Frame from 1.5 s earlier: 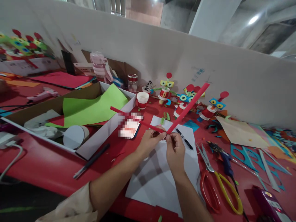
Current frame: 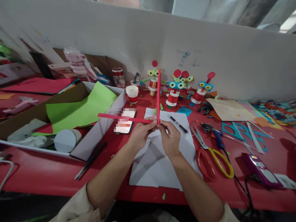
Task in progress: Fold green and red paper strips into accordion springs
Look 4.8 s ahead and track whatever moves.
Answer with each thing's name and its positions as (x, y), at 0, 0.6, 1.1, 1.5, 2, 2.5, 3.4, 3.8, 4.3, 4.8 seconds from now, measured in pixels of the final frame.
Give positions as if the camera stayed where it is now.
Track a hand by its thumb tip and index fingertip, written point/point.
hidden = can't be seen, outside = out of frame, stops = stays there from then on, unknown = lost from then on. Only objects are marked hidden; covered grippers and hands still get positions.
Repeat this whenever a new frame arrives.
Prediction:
joined red paper strips: (158, 122) (159, 122) (163, 119) (160, 120) (161, 120) (160, 121) (159, 121) (159, 123) (155, 122) (148, 118)
left hand: (159, 121)/(157, 123) (159, 122)/(156, 122) (165, 123)/(163, 122) (162, 122)/(159, 121) (163, 123)/(159, 120) (163, 123)/(160, 121) (162, 122)/(158, 123) (164, 122)/(158, 125) (159, 121)/(152, 124) (152, 116)/(146, 121)
right hand: (159, 125)/(157, 122) (159, 124)/(158, 126) (164, 122)/(163, 123) (160, 120)/(159, 123) (164, 120)/(163, 122) (162, 122)/(162, 124) (160, 123)/(161, 125) (163, 122)/(163, 125) (176, 115)/(173, 117) (195, 114)/(191, 115)

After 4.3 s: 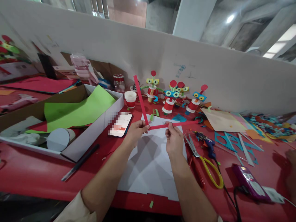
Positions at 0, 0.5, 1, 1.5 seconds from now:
joined red paper strips: (148, 127) (143, 123) (153, 127) (155, 126)
left hand: (152, 126)/(145, 129) (146, 121)/(140, 125) (154, 126)/(151, 127) (155, 128)/(153, 129)
right hand: (169, 122)/(166, 123) (187, 122)/(184, 122) (152, 129)/(152, 129) (156, 128)/(154, 129)

